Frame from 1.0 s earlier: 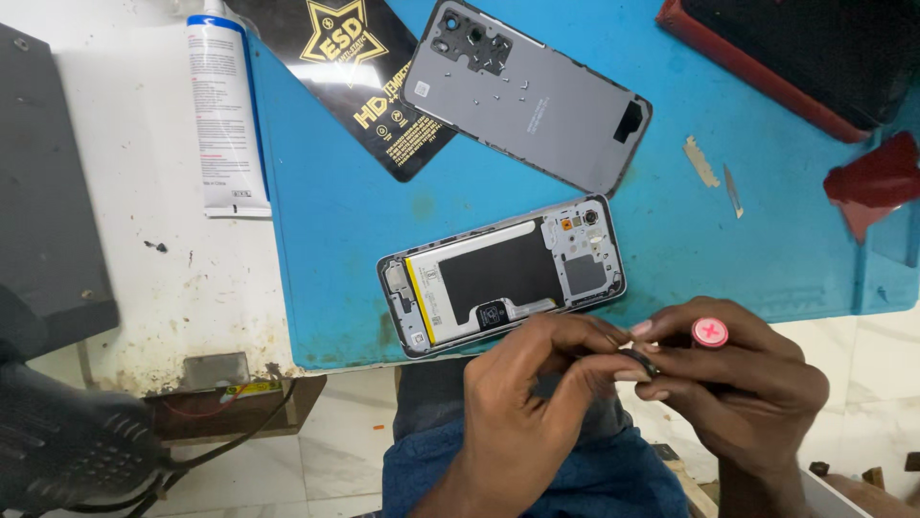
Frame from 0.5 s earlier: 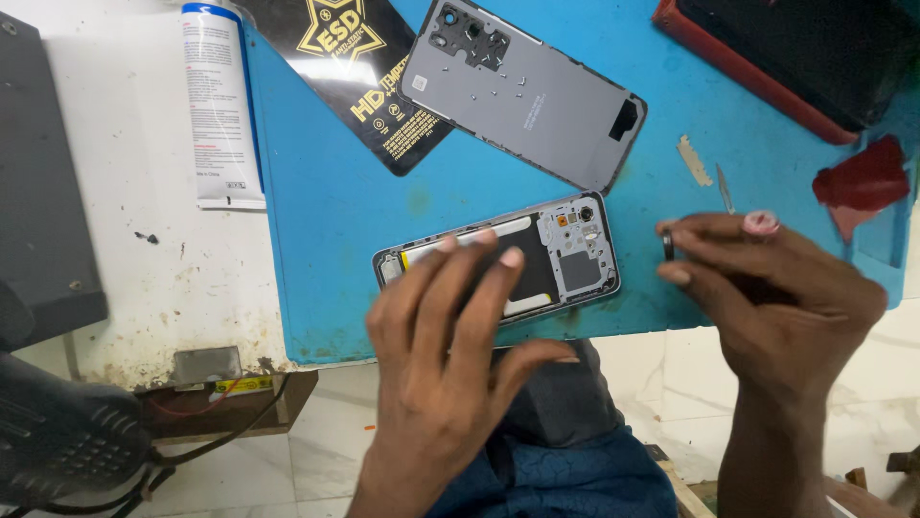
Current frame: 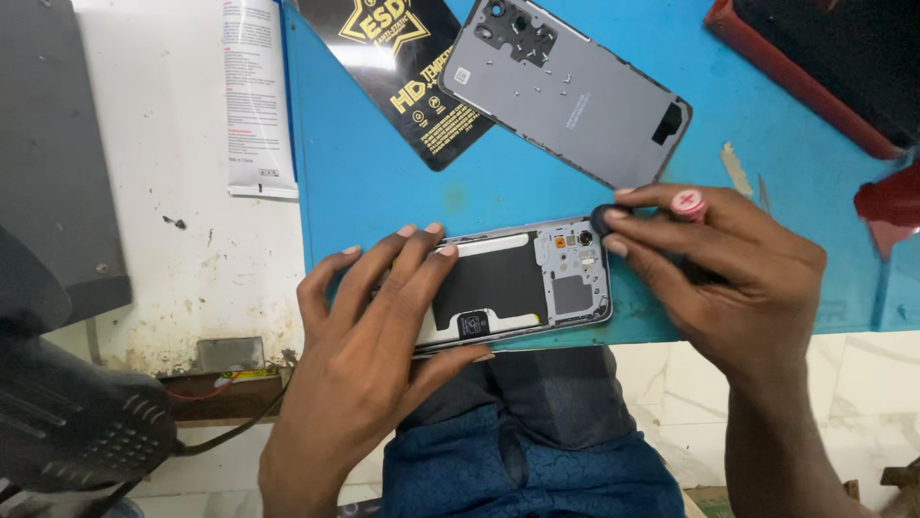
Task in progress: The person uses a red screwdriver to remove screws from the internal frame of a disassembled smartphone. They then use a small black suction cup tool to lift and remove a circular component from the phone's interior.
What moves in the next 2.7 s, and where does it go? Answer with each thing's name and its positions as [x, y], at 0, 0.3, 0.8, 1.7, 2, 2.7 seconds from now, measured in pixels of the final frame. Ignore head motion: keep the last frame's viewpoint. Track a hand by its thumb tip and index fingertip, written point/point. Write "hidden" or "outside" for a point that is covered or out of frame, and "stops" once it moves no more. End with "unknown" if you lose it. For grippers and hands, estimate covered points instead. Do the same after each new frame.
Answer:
red-capped screwdriver: [687, 206] [721, 188] [664, 223] [663, 231] [669, 224] [711, 217]
small black round tool: [602, 220] [627, 203] [591, 229] [593, 233] [595, 229] [621, 221]
right hand: [620, 242]/[620, 215] [635, 226]/[636, 206] [616, 249]/[613, 224] [614, 253]/[613, 229] [620, 247]/[618, 222] [634, 244]/[634, 219]

